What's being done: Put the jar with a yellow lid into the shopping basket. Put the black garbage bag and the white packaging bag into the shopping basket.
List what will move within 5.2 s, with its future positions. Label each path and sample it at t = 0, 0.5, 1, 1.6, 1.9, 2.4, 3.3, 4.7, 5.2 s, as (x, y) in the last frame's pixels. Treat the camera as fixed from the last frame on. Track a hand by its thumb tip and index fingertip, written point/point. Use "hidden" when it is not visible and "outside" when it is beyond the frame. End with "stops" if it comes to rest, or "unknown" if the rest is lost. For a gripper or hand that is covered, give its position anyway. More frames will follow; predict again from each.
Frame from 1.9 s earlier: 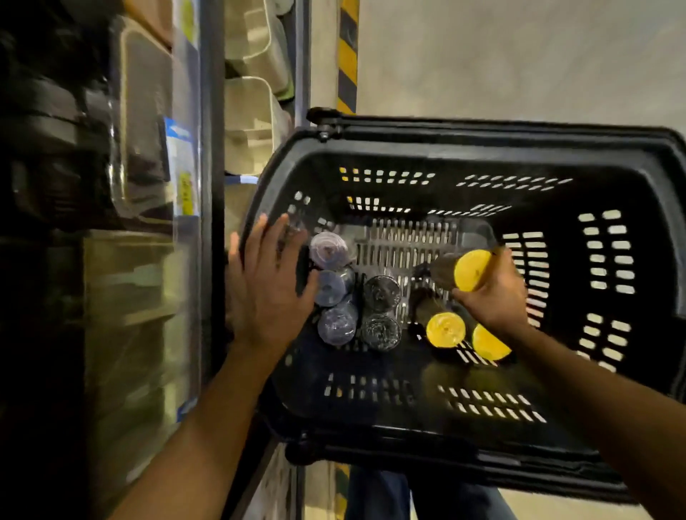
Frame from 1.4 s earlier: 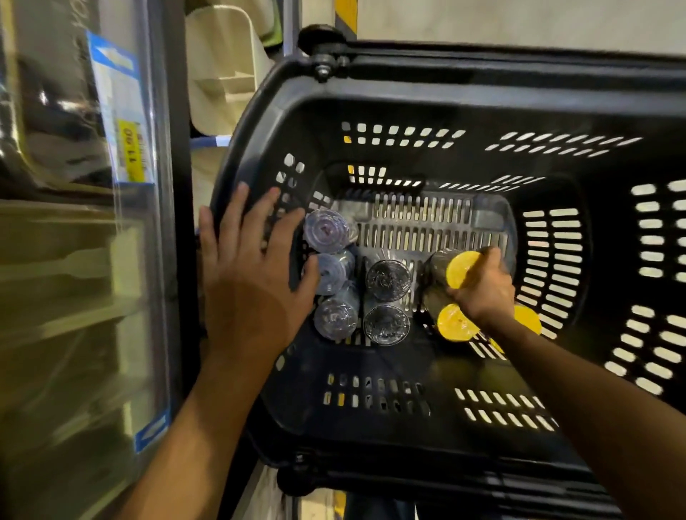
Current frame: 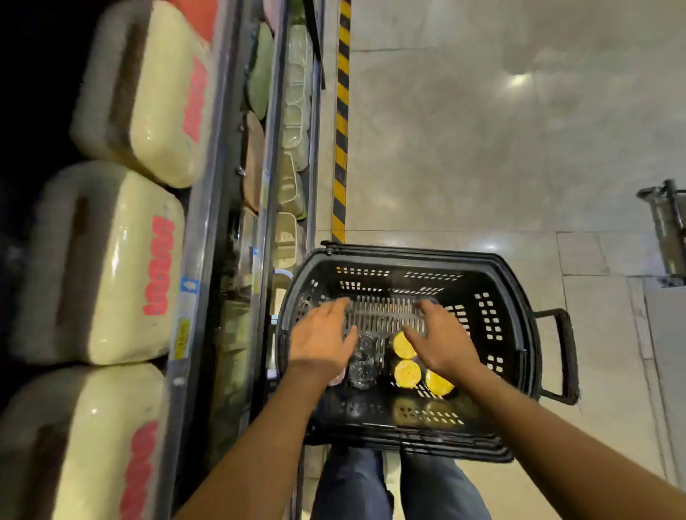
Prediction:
left hand: (355, 316)/(347, 286) (341, 514)/(292, 444) unknown
right hand: (401, 321)/(412, 301) (434, 453)/(422, 368) unknown

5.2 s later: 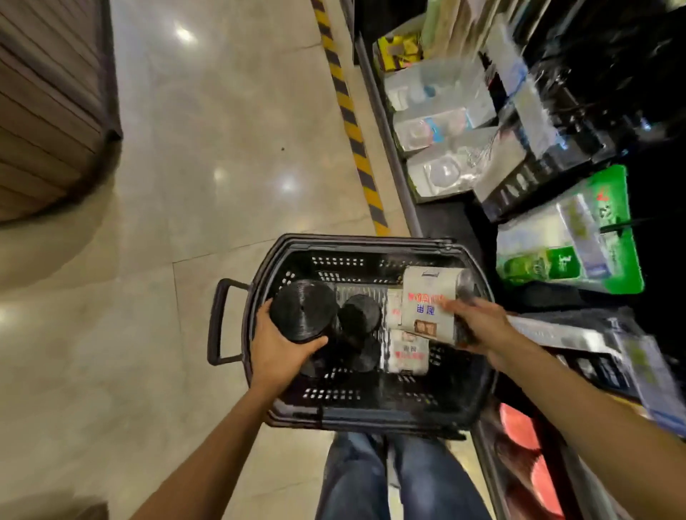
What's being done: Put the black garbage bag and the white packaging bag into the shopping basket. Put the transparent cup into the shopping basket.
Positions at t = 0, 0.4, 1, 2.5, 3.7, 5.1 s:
black garbage bag roll: (305, 313) (313, 294) (316, 310) hidden hidden hidden
white pack of garbage bags: (435, 305) (405, 301) (401, 296) (408, 309) (432, 341) hidden
left hand: (327, 340)/(275, 298) (330, 313)/(294, 287) (329, 331)/(295, 303) (362, 260)/(362, 236) (400, 297)/(389, 250) unknown
right hand: (436, 303)/(439, 300) (410, 310)/(416, 299) (401, 303)/(404, 283) (394, 301)/(397, 283) (458, 303)/(464, 271) unknown

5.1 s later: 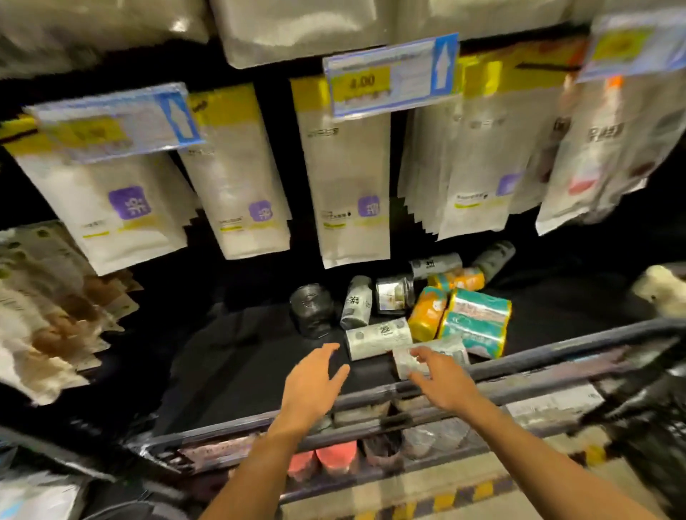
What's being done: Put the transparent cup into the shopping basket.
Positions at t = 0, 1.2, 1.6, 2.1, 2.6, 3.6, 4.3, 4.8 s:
pale wrapped cylinder with light top: (378, 338) (384, 314) (438, 308) outside outside outside outside outside
pale wrapped cylinder with dark top: (429, 357) (426, 335) (506, 305) outside outside outside outside outside
left hand: (347, 360)/(337, 336) (386, 334)/(372, 313) (446, 325)/(432, 301) outside outside outside outside outside
right hand: (406, 368)/(409, 347) (423, 349)/(432, 315) (491, 326)/(515, 307) outside outside outside outside outside

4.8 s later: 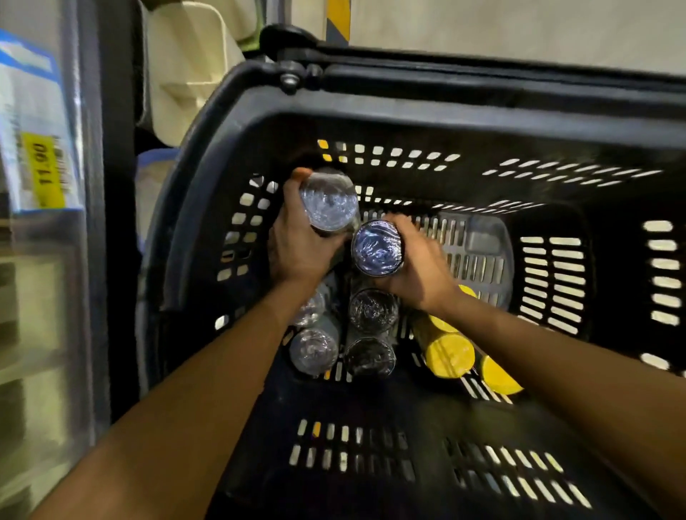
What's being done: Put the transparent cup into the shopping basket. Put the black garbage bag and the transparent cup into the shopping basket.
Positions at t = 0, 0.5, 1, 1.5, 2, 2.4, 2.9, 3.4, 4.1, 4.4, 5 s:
pale wrapped cylinder with light top: (329, 204) (332, 215) (337, 217) (337, 218) (341, 228) (341, 228) hidden hidden hidden hidden hidden
pale wrapped cylinder with dark top: (377, 250) (365, 255) (357, 265) (361, 264) (371, 270) (371, 270) hidden hidden hidden hidden hidden
left hand: (352, 231)/(302, 174) (345, 239)/(313, 194) (338, 223)/(312, 204) (335, 229)/(317, 201) (340, 272)/(318, 238) unknown
right hand: (361, 277)/(374, 226) (374, 277)/(365, 231) (349, 273)/(360, 234) (357, 276)/(374, 244) (419, 285)/(436, 239) unknown

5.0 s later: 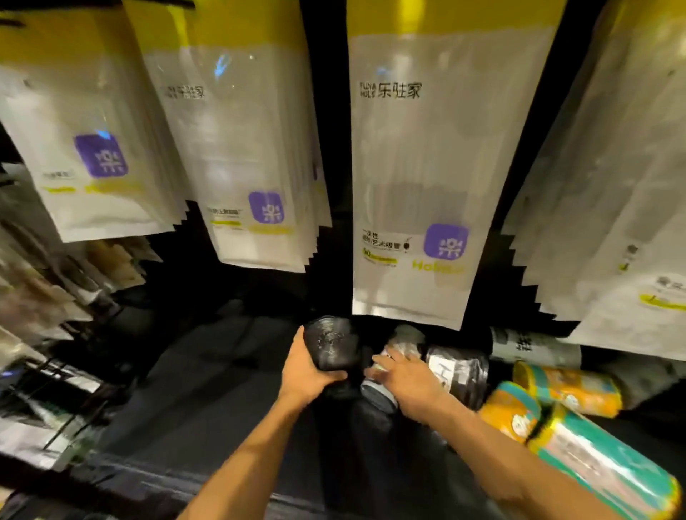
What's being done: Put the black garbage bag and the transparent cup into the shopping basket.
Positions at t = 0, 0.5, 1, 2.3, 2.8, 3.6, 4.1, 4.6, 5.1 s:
black garbage bag roll: (331, 345) (306, 353) (158, 419) outside outside outside outside stops
pale wrapped cylinder with dark top: (391, 368) (370, 354) (246, 391) outside outside outside outside outside outside
left hand: (347, 378)/(309, 329) (317, 379)/(274, 337) (169, 448)/(100, 404) outside outside outside outside outside outside
right hand: (397, 387)/(364, 362) (362, 382)/(372, 332) (226, 413)/(242, 348) outside outside outside outside outside outside

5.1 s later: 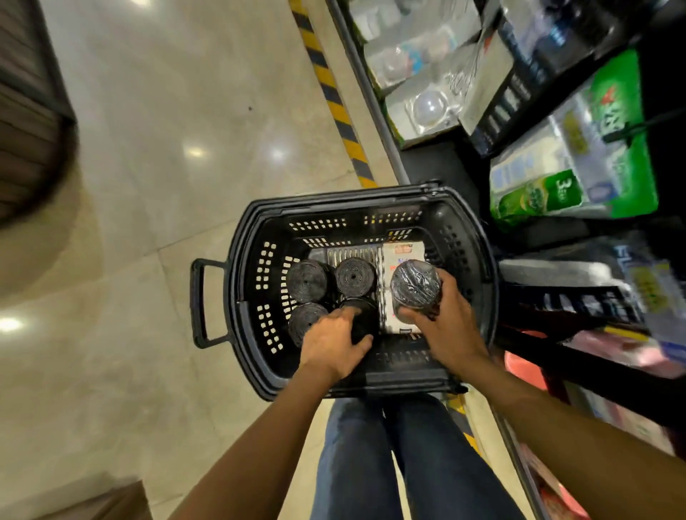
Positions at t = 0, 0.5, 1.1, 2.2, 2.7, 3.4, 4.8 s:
pale wrapped cylinder with dark top: (415, 286) (581, 335) outside hidden hidden outside outside
left hand: (371, 331)/(358, 306) (441, 364)/(416, 294) outside unknown
right hand: (398, 310)/(428, 269) (547, 367)/(645, 286) outside unknown

